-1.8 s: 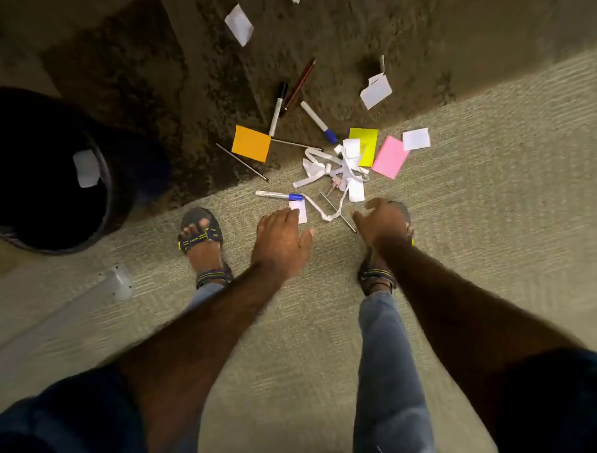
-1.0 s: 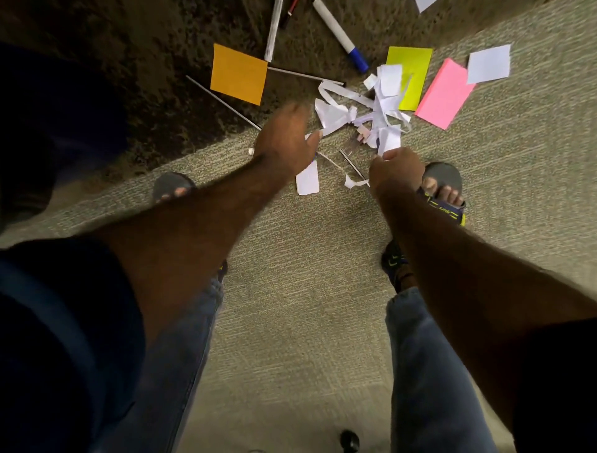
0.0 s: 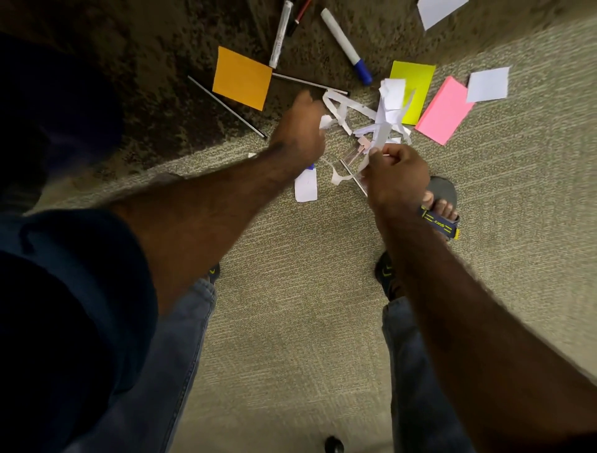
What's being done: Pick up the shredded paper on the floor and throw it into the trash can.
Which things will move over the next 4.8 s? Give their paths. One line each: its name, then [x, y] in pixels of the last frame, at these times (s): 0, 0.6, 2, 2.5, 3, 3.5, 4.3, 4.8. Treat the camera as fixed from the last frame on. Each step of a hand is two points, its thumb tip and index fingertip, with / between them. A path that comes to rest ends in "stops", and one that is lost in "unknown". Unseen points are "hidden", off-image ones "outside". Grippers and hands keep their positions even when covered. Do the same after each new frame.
crumpled white paper scrap: [326, 121] [213, 55] hidden hidden hidden hidden hidden hidden
torn white paper strip: [369, 156] [317, 42] hidden hidden hidden hidden hidden hidden
bunch of shredded paper strips: [388, 128] [388, 128] [388, 128] [388, 128] [388, 128] [388, 128] [386, 136] [383, 139]
left hand: [318, 129]/[321, 113] [223, 62]/[210, 60] outside [40, 90]/[21, 69] [278, 173]/[276, 162] [319, 183]/[299, 187] [314, 183]/[295, 185] [315, 190]/[292, 189]
right hand: [373, 146]/[372, 155] [321, 54]/[323, 57] outside [166, 121]/[169, 105] [374, 148]/[371, 128] [393, 176]/[402, 125] [392, 153]/[397, 131] [388, 155]/[387, 147]

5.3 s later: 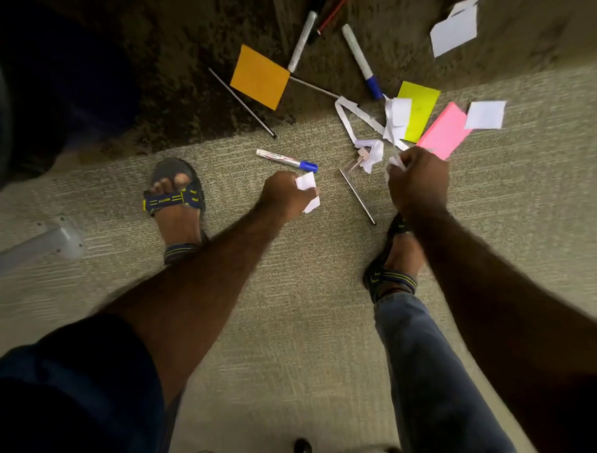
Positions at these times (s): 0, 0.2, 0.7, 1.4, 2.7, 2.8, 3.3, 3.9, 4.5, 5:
white rectangular paper slip: [309, 191] [303, 171] [145, 127] outside hidden hidden hidden hidden hidden hidden
bunch of shredded paper strips: [396, 164] [385, 145] [174, 60] outside hidden hidden hidden hidden hidden hidden
small crumpled white paper: [371, 153] [371, 153] [371, 153] [371, 153] [371, 153] [371, 153] [371, 153] [373, 156] [343, 159] [341, 154]
folded white paper pieces: [398, 115] [398, 115] [398, 115] [398, 115] [398, 115] [398, 115] [398, 115] [398, 115] [380, 112] [375, 118]
white marker with blue cap: [362, 62] [362, 62] [362, 62] [362, 62] [362, 62] [362, 62] [362, 62] [362, 62] [362, 62] [359, 75]
left hand: [316, 191]/[299, 193] [309, 170]/[293, 183] [121, 113]/[130, 143] outside [307, 134]/[290, 125] [330, 146]/[318, 135] [367, 145]/[365, 134] [363, 142]/[363, 147] [330, 150]/[328, 151] [323, 146]/[323, 148]
right hand: [392, 166]/[397, 168] [372, 151]/[381, 157] [137, 78]/[152, 82] outside [346, 153]/[352, 128] [368, 160]/[374, 137] [385, 159]/[407, 128] [384, 140]/[415, 135] [368, 145]/[392, 123] [378, 146]/[387, 103]

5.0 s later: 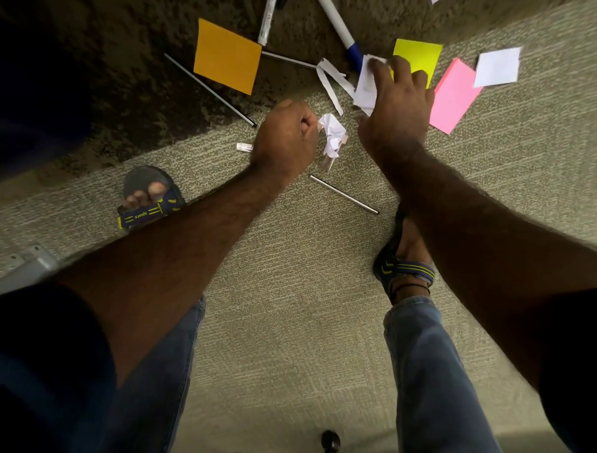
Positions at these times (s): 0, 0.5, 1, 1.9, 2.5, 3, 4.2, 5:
small crumpled white paper: [332, 134] [320, 136] [293, 132] hidden hidden hidden hidden hidden
folded white paper pieces: [368, 84] [348, 118] [333, 112] outside outside hidden hidden hidden
long bent white paper strip: [334, 75] [320, 102] [284, 103] outside outside hidden hidden hidden
white square paper note: [497, 67] [497, 67] [497, 67] [497, 67] [497, 67] [497, 67] [497, 69] [477, 80]
white marker with blue cap: [341, 32] [351, 16] stops
left hand: [309, 126]/[310, 128] [296, 130]/[296, 133] [265, 130]/[266, 132] outside outside outside [442, 16]/outside outside
right hand: [375, 117]/[380, 62] [370, 127]/[363, 111] [353, 122]/[340, 108] outside outside outside [539, 72]/[542, 44] [501, 89]/[519, 54]

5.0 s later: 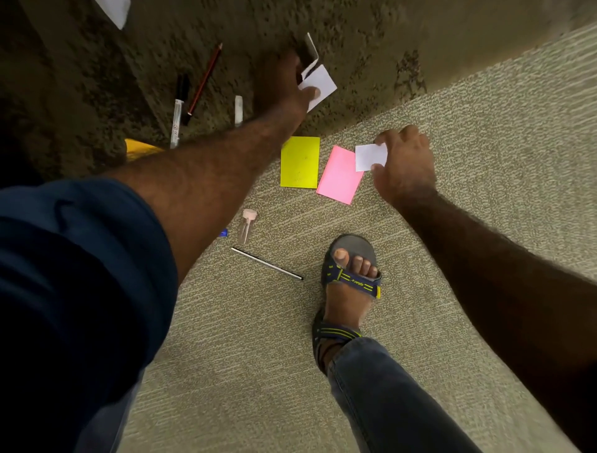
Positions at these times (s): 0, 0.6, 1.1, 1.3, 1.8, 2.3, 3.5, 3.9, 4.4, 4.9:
white square paper note: [370, 157] [367, 158] [371, 155] [368, 154] [328, 140] [76, 123] hidden hidden hidden hidden
creased white paper with flap: [318, 85] [329, 72] [333, 65] [335, 64] [289, 84] outside hidden hidden hidden hidden
left hand: [318, 90]/[300, 71] [335, 105]/[308, 80] [335, 89]/[321, 27] [328, 82]/[329, 65] [273, 106]/[275, 94] outside outside outside [56, 75]/[46, 59] [123, 20]/outside
right hand: [376, 166]/[383, 138] [373, 160]/[374, 158] [375, 157]/[376, 155] [370, 156]/[374, 152] [332, 142]/[331, 139] [75, 138]/[68, 125] outside outside [75, 49]/[73, 34] outside

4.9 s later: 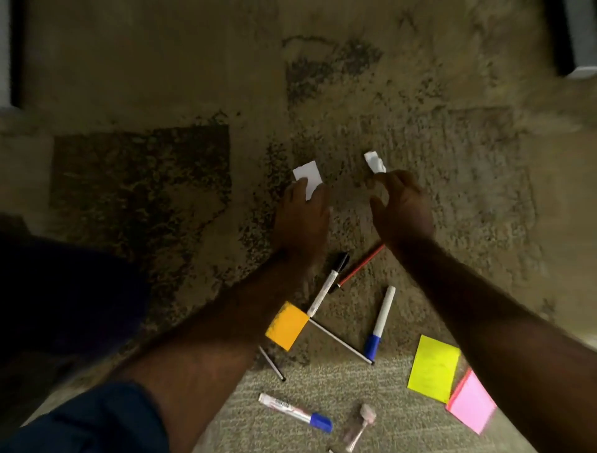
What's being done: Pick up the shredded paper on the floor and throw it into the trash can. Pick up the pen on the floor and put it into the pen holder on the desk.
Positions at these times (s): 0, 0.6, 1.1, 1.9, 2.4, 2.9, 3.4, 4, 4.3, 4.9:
wrinkled white paper piece: [308, 177] [309, 173] [303, 206] outside outside outside hidden hidden hidden hidden
small white paper wad: [375, 163] [375, 160] [345, 214] outside hidden hidden hidden hidden hidden hidden
black and silver striped pencil: outside outside outside outside outside outside outside outside outside [231, 416]
black and silver striped pencil: [271, 362] [271, 362] [271, 362] [271, 362] [271, 362] [271, 362] [271, 362] [271, 362] [271, 362] [245, 348]
left hand: [327, 204]/[321, 184] [320, 186]/[311, 188] [310, 232]/[303, 239] outside outside outside outside outside outside [212, 408]/[233, 408]
right hand: [374, 197]/[380, 173] [384, 167]/[382, 155] [359, 229]/[353, 220] outside outside [232, 426]/[233, 414] outside outside outside [262, 380]/[276, 367]

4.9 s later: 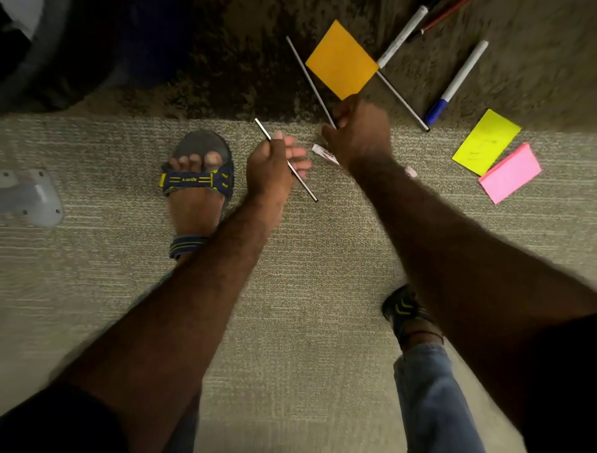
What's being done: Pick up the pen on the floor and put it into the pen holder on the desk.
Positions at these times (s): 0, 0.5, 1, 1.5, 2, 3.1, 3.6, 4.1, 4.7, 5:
black and silver striped pencil: [286, 160] [277, 120] [287, 109] [325, 119] [349, 116] [346, 114] [351, 95] [414, 36] hidden hidden
black and silver striped pencil: [312, 83] [289, 75] [282, 98] [320, 108] [345, 107] [345, 104] [346, 87] [403, 35] hidden hidden
black and silver striped pencil: [403, 101] [403, 101] [403, 101] [390, 86] [371, 98] [352, 123] [355, 106] [407, 58] hidden hidden
red pencil: [444, 16] [444, 16] [444, 16] [444, 16] [444, 16] hidden [403, 49] outside hidden hidden
left hand: [277, 136]/[293, 146] [269, 94]/[284, 103] [284, 80]/[285, 82] [324, 98]/[328, 92] [353, 97]/[356, 90] [357, 91]/[358, 89] [358, 73]/[361, 69] outside unknown
right hand: [323, 124]/[336, 116] [313, 120]/[320, 120] [353, 100]/[357, 103] [420, 104]/[415, 94] [381, 136]/[394, 118] unknown

